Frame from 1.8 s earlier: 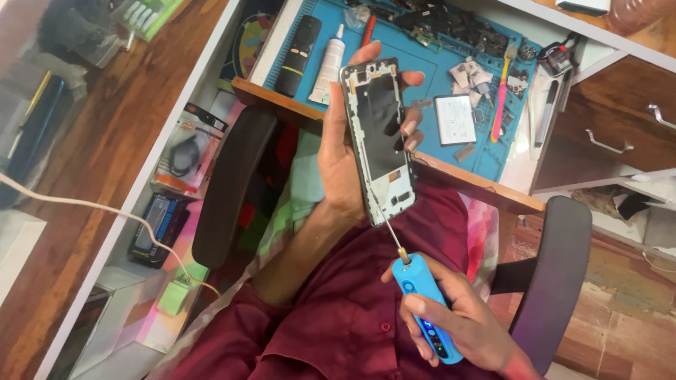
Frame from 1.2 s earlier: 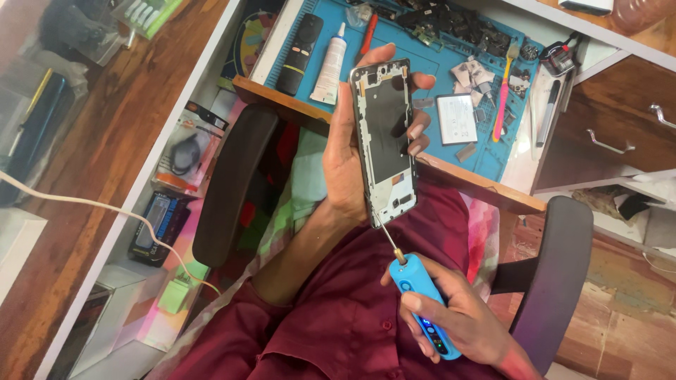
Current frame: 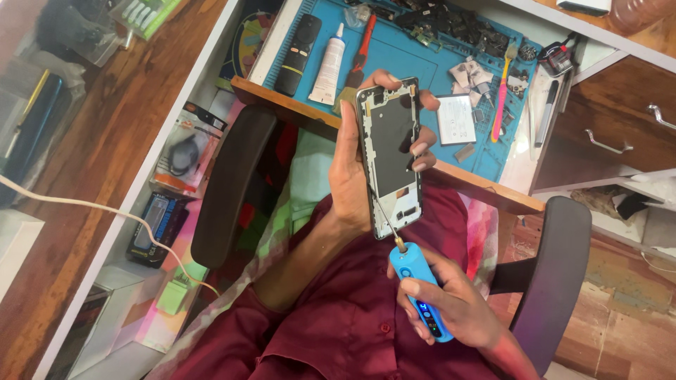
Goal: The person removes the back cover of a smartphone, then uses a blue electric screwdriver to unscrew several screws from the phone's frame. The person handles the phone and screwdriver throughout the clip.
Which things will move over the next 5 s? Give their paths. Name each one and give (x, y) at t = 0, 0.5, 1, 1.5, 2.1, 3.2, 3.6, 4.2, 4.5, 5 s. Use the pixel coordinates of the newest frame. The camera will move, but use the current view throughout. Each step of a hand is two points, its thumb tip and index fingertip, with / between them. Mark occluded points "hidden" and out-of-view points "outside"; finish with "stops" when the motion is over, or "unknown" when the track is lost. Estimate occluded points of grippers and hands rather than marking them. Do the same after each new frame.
opened smartphone frame: (390, 156) (391, 160) (404, 168) (409, 172) (391, 171) (397, 175) (394, 173) (419, 197) (416, 198) (399, 167)
blue electric screwdriver: (418, 286) (413, 284) (418, 276) (423, 265) (435, 295) (419, 289) (424, 289) (445, 258) (444, 257) (428, 245)
left hand: (340, 99)/(389, 98) (345, 112)/(392, 119) (361, 127)/(406, 127) (373, 138)/(415, 132) (349, 106)/(398, 99) (360, 105)/(402, 111) (353, 102)/(401, 106) (423, 160)/(458, 174) (428, 165)/(449, 183) (422, 161)/(436, 186)
right hand: (406, 283)/(393, 276) (402, 282)/(390, 276) (409, 274)/(396, 273) (416, 263)/(402, 262) (420, 295)/(407, 287) (405, 287)/(396, 285) (413, 288)/(403, 286) (447, 256)/(431, 202) (442, 252)/(434, 199) (406, 245)/(439, 200)

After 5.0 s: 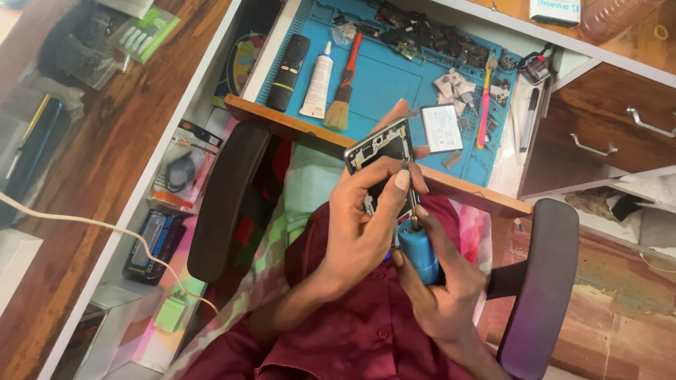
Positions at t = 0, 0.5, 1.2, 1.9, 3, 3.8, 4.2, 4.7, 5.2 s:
opened smartphone frame: (384, 177) (387, 177) (291, 110) (442, 184) (408, 200) (391, 183) (397, 193) (400, 200) (401, 200)
blue electric screwdriver: (418, 251) (418, 255) (418, 267) (514, 227) (465, 260) (430, 285) (431, 281) (432, 280) (438, 277)
left hand: (406, 170)/(420, 193) (402, 171)/(425, 182) (276, 92)/(308, 107) (455, 212)/(471, 188) (343, 120)/(409, 102) (370, 127)/(422, 114) (385, 135)/(441, 133) (393, 141)/(450, 157) (392, 142)/(447, 149)
right hand: (397, 252)/(426, 207) (399, 256)/(430, 214) (401, 276)/(422, 233) (473, 205)/(527, 188) (433, 251)/(452, 226) (416, 301)/(405, 258) (416, 299)/(409, 262) (419, 297)/(411, 262) (421, 287)/(413, 235)

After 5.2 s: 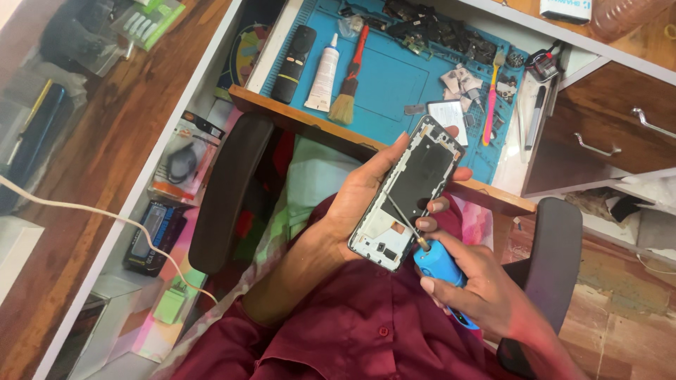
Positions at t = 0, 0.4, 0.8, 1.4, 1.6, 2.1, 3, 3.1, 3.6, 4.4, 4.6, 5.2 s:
blue electric screwdriver: (441, 272) (442, 270) (443, 271) (445, 274) (445, 275) (445, 279) (443, 277) (443, 277) (443, 276) (428, 281) stops
left hand: (398, 134)/(455, 142) (402, 135)/(457, 137) (400, 137)/(456, 140) (401, 136)/(455, 137) (400, 136)/(456, 139) (402, 138)/(456, 136) (402, 137)/(456, 135) (402, 138)/(455, 135) (403, 138)/(456, 139) (385, 124)/(445, 130) (393, 129)/(452, 135) (394, 130)/(453, 135)
right hand: (424, 282)/(416, 229) (423, 272)/(416, 233) (422, 268)/(414, 239) (425, 273)/(415, 246) (424, 274)/(415, 246) (423, 276)/(414, 249) (423, 272)/(412, 240) (422, 272)/(412, 244) (422, 271)/(412, 245) (409, 288)/(398, 245) stops

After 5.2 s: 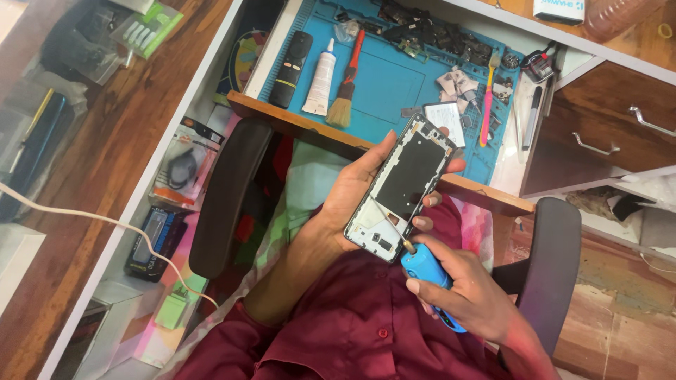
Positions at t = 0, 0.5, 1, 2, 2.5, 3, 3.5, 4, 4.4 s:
opened smartphone frame: (400, 189) (394, 176) (401, 200) (402, 173) (420, 206) (421, 198) (431, 207) (427, 202) (425, 202)
blue electric screwdriver: (428, 278) (443, 270) (468, 256) (469, 256) (494, 240) (483, 241) (480, 244) (484, 245) (488, 240)
left hand: (388, 130)/(447, 134) (369, 121)/(432, 118) (406, 162)/(410, 113) (399, 151)/(405, 93) (420, 182)/(452, 147) (421, 180)/(443, 148) (430, 184)/(454, 153) (431, 182)/(461, 147) (431, 180)/(458, 148)
right hand: (408, 285)/(401, 246) (423, 269)/(419, 238) (453, 235)/(471, 215) (449, 240)/(460, 213) (470, 253)/(494, 177) (463, 246)/(475, 187) (462, 241)/(479, 184) (462, 250)/(481, 191) (466, 246)/(486, 192)

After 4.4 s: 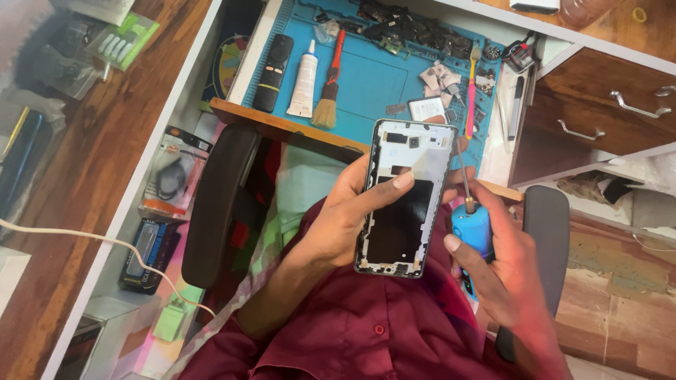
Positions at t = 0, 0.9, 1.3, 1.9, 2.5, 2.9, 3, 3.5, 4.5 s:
opened smartphone frame: (405, 198) (376, 216) (373, 214) (370, 218) (380, 235) (376, 226) stops
blue electric screwdriver: (472, 232) (513, 241) (507, 232) (504, 227) (537, 206) (511, 237) (508, 234) (494, 219) (495, 212)
left hand: (408, 176)/(434, 143) (377, 146)/(445, 157) (376, 142)/(440, 155) (376, 154)/(428, 177) (399, 170)/(455, 198) (388, 156)/(445, 178) (386, 157)/(441, 181) (387, 156)/(431, 186) (390, 159)/(442, 169)
right hand: (451, 240)/(468, 185) (493, 253)/(499, 196) (494, 255)/(493, 189) (489, 248)/(483, 182) (508, 219)/(516, 161) (501, 259)/(490, 195) (499, 257)/(488, 192) (491, 243)/(476, 181) (473, 228)/(475, 173)

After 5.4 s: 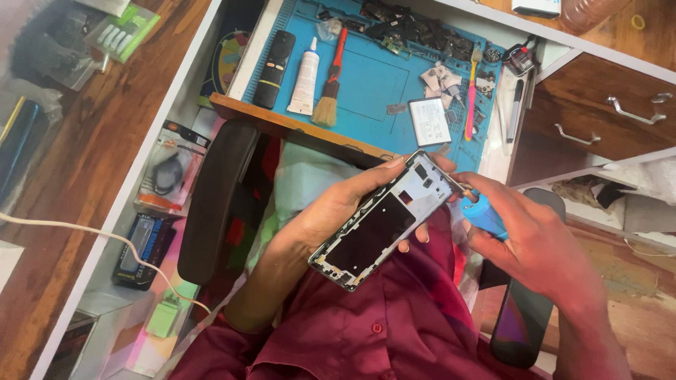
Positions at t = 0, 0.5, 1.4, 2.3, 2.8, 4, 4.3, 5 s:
blue electric screwdriver: (482, 214) (478, 212) (474, 183) (504, 176) (606, 173) (459, 233) (452, 230) (461, 229)
left hand: (396, 157)/(445, 168) (393, 150)/(445, 158) (398, 172)/(429, 183) (396, 153)/(437, 172) (388, 152)/(450, 176) (393, 161)/(427, 161) stops
right hand: (467, 235)/(472, 177) (464, 226)/(468, 176) (439, 182)/(441, 167) (476, 161)/(483, 161) (556, 141)/(591, 112) (443, 246)/(447, 202) (437, 246)/(446, 201) (446, 246)/(453, 199)

